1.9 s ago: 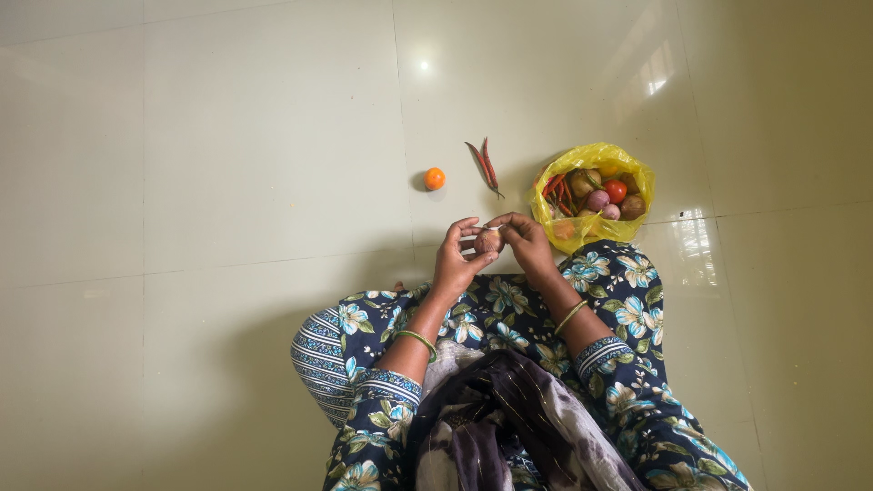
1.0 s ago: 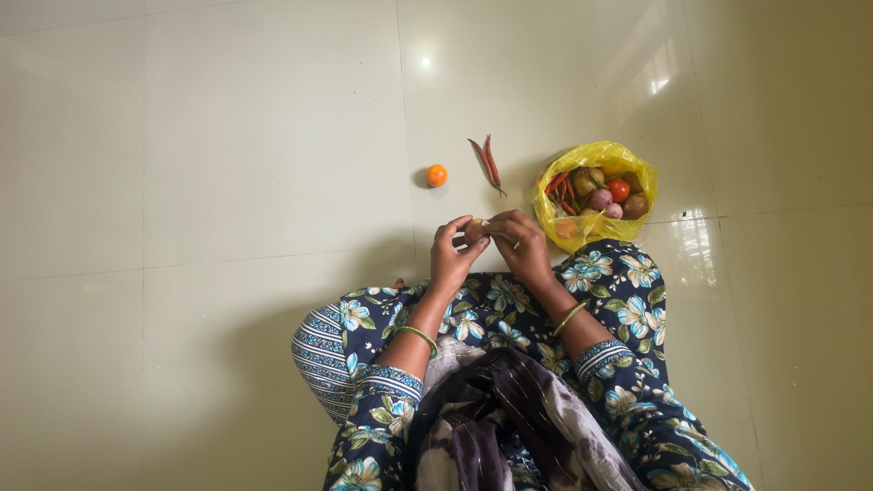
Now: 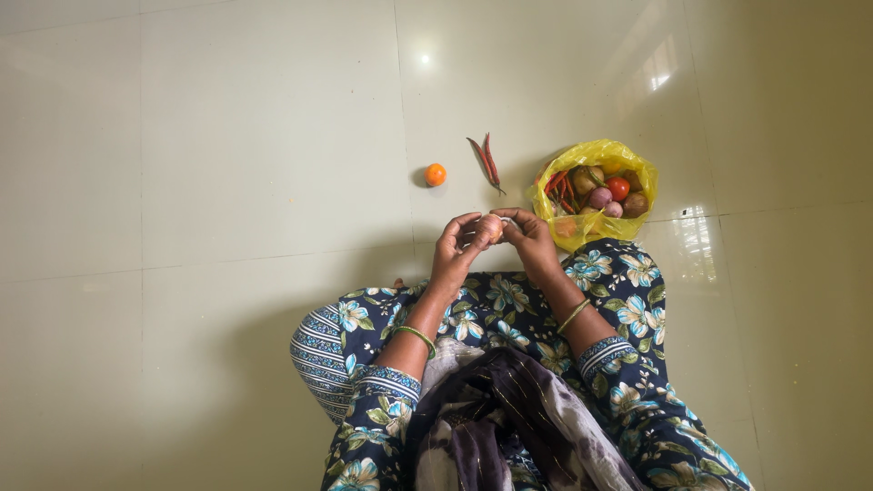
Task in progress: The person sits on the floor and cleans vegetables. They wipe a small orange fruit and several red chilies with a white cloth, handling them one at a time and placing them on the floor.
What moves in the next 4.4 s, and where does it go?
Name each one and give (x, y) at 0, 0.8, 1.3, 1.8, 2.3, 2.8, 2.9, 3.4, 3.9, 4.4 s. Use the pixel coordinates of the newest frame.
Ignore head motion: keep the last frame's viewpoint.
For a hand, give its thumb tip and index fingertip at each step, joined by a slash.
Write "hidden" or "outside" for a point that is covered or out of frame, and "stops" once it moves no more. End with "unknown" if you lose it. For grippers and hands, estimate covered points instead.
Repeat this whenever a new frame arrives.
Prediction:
small reddish onion: (488, 229) (472, 235) (482, 233) (478, 226) (472, 231) (482, 233) (481, 232) (463, 226) (475, 232) (478, 229)
left hand: (486, 233)/(480, 216) (487, 240)/(476, 219) (488, 240)/(478, 219) (485, 237)/(469, 215) (487, 241)/(475, 217) (492, 244)/(474, 222) (490, 243)/(472, 222) (477, 233)/(453, 220) (488, 241)/(471, 220) (490, 245)/(475, 212)
right hand: (501, 224)/(494, 216) (493, 236)/(484, 227) (498, 228)/(490, 219) (496, 226)/(493, 215) (497, 233)/(487, 224) (498, 225)/(492, 216) (497, 226)/(493, 217) (487, 236)/(481, 223) (495, 233)/(489, 220) (499, 229)/(492, 218)

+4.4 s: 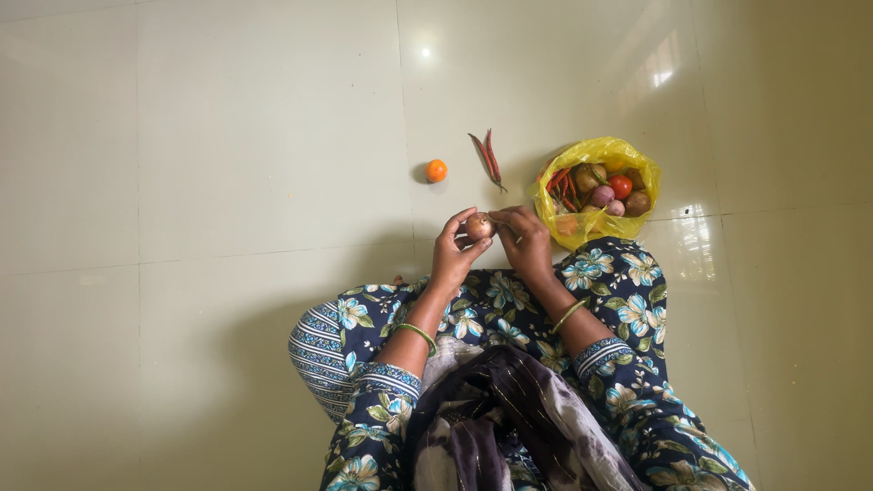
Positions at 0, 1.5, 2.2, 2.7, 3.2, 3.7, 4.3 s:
small reddish onion: (479, 226) (456, 220) (416, 177) (408, 190) (411, 194) stops
left hand: (490, 242)/(476, 209) (469, 222)/(447, 209) (422, 174)/(407, 174) (425, 193)/(400, 178) (423, 198)/(400, 186) (418, 208)/(403, 189) (420, 213)/(404, 183)
right hand: (499, 226)/(493, 215) (485, 242)/(483, 231) (494, 239)/(489, 230) stops

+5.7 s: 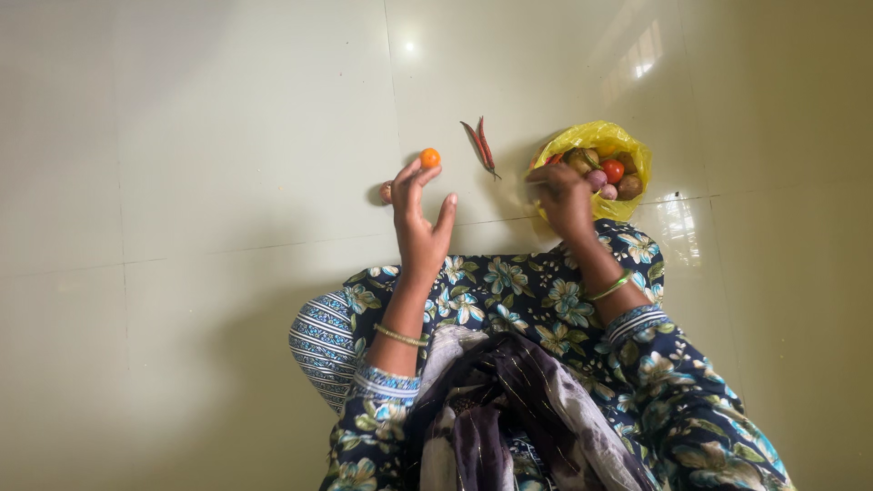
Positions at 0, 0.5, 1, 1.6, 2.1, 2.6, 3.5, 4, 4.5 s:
small white cloth: (532, 195) hidden hidden hidden hidden hidden (498, 240) stops
pair of red chilies: hidden hidden hidden hidden (562, 174) (504, 207) (483, 207) (486, 213) (476, 220)
left hand: (454, 197)/(436, 170) (436, 222)/(425, 203) (437, 224)/(427, 207) (437, 221)/(428, 204) (439, 219)/(430, 201) (460, 219)/(471, 221) (472, 225)/(475, 228) (478, 232)/(481, 234) (477, 232)/(479, 232)
right hand: (541, 189)/(532, 179) (557, 180)/(556, 172) (556, 178)/(555, 174) (567, 176)/(565, 173) (569, 180)/(574, 166) (509, 214)/(506, 207) (494, 225)/(488, 206) (493, 229)/(516, 187) (484, 232)/(485, 228)

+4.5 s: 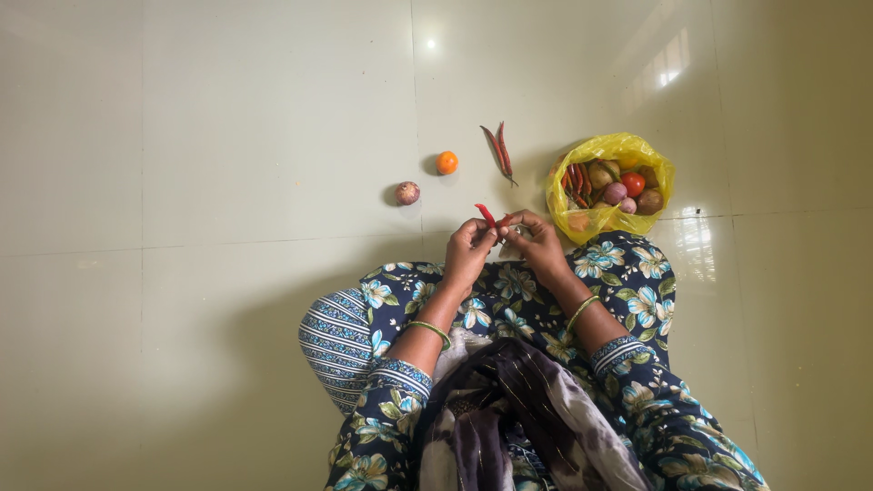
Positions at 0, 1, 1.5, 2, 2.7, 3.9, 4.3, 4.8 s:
small white cloth: (509, 243) (517, 220) (510, 220) (509, 226) (505, 230) (532, 212) (539, 205) (507, 223)
pair of red chilies: (494, 220) (498, 214) (497, 210) (498, 212) (503, 223) (508, 238) (503, 219) (507, 219)
left hand: (494, 231)/(496, 232) (495, 230)/(500, 226) (492, 228)/(494, 224) (491, 230)/(490, 225) (499, 241)/(496, 238) (506, 247)/(505, 247) (495, 235)/(496, 235) (497, 239)/(496, 239)
right hand: (502, 231)/(503, 228) (525, 209)/(516, 203) (513, 226)/(510, 197) (524, 218)/(516, 215) (502, 232)/(513, 214) (530, 214)/(546, 201) (541, 204)/(555, 190) (504, 224)/(514, 205)

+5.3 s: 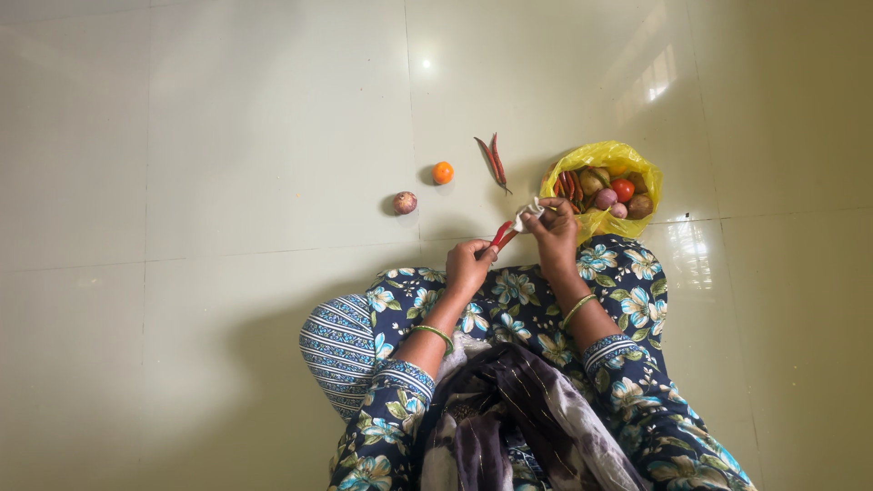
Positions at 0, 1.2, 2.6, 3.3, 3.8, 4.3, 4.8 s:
small white cloth: (528, 214) (505, 227) (497, 230) (510, 225) (532, 206) (533, 203) (506, 220)
pair of red chilies: (503, 235) (501, 223) (497, 230) (507, 232) (508, 237) (486, 217) (502, 220)
left hand: (496, 248)/(494, 250) (494, 244)/(492, 247) (492, 247)/(492, 249) (499, 246)/(497, 246) (495, 250)/(493, 250) (481, 233)/(482, 233) (494, 239)/(494, 240)
right hand: (525, 216)/(538, 204) (503, 230)/(513, 211) (492, 238)/(499, 214) (502, 230)/(511, 207) (526, 211)/(538, 197) (530, 206)/(542, 198) (500, 228)/(512, 206)

